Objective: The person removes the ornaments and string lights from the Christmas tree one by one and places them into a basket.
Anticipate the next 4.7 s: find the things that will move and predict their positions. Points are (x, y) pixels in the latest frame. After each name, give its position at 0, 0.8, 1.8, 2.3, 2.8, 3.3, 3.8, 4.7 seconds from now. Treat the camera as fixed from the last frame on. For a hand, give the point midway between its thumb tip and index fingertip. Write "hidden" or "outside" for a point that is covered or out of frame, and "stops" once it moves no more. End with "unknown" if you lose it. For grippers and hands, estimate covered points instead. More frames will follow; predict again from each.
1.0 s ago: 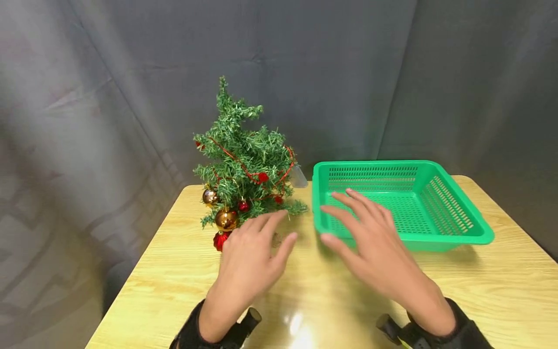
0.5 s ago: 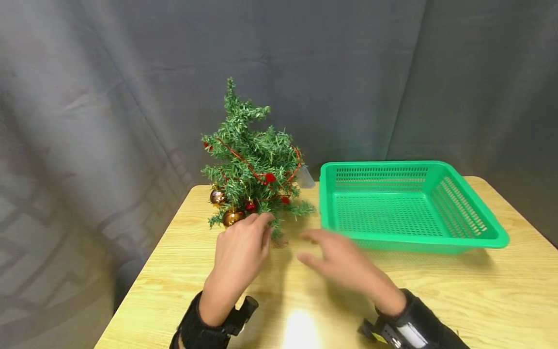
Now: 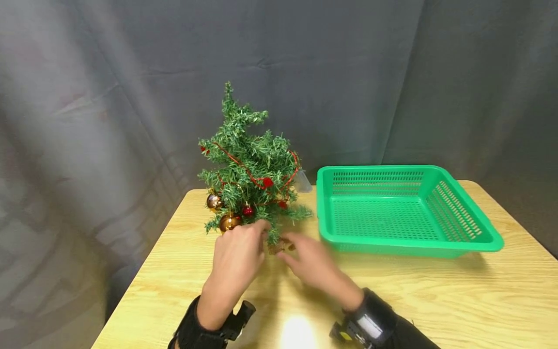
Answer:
pine cone ornament: (281, 246) (278, 247) (281, 250) (279, 252) (280, 252) (285, 249) (297, 233) (315, 228)
left hand: (268, 236) (267, 234) (269, 237) (271, 239) (272, 243) (270, 242) (283, 233) (309, 223)
right hand: (282, 246) (282, 246) (283, 248) (282, 248) (282, 249) (287, 245) (300, 230) (319, 225)

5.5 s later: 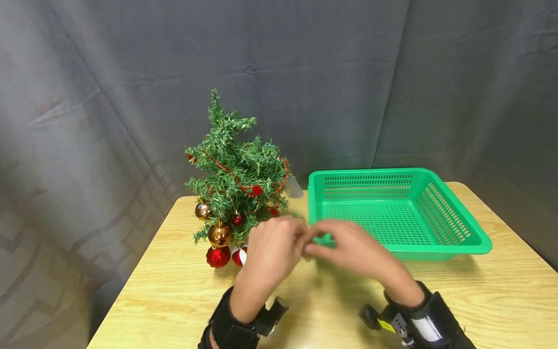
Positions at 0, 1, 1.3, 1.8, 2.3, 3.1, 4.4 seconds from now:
pine cone ornament: (308, 253) (308, 255) (312, 249) (324, 239) (336, 226) (341, 216) (348, 210)
left hand: (313, 239) (312, 241) (312, 239) (307, 231) (302, 226) (302, 226) (298, 271)
right hand: (306, 248) (308, 246) (310, 243) (323, 231) (337, 220) (345, 210) (355, 201)

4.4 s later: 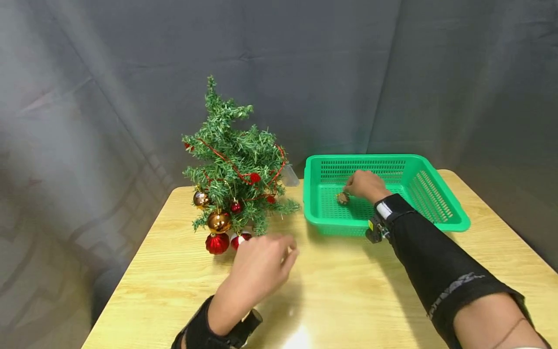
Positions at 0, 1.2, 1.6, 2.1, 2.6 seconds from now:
pine cone ornament: (343, 199) (343, 217) (344, 228) (361, 243) hidden
left hand: (296, 256) (260, 241) (261, 241) (274, 269) (262, 255)
right hand: (349, 190) (350, 208) (352, 218) (343, 203) (279, 167)

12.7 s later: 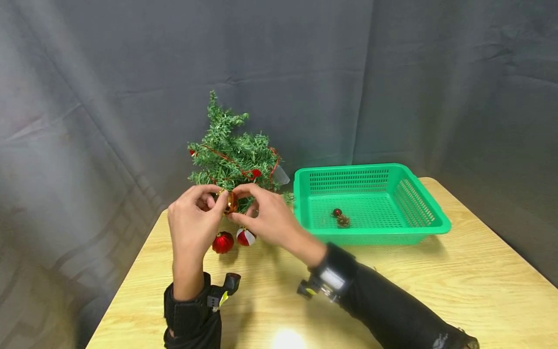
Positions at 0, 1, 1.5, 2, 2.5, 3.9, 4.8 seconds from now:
gold ball ornament: (228, 202) (246, 214) (260, 223) (268, 230) (269, 234) (296, 208) (314, 201)
left hand: (225, 193) (250, 204) (252, 205) (256, 210) (259, 213) (248, 202) (246, 202)
right hand: (232, 206) (251, 200) (255, 204) (256, 212) (257, 215) (294, 186) (313, 182)

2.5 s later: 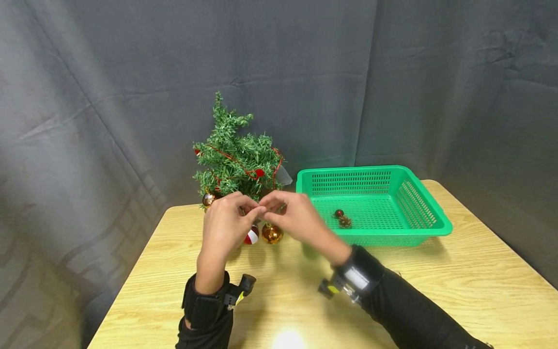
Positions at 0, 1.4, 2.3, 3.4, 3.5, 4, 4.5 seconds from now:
gold ball ornament: (272, 233) (299, 207) (316, 202) (331, 211) stops
left hand: (262, 212) (252, 201) (250, 201) (249, 201) (249, 200) (243, 202) (247, 211)
right hand: (261, 214) (297, 186) (316, 182) (341, 196) (342, 199) (343, 203) (341, 207)

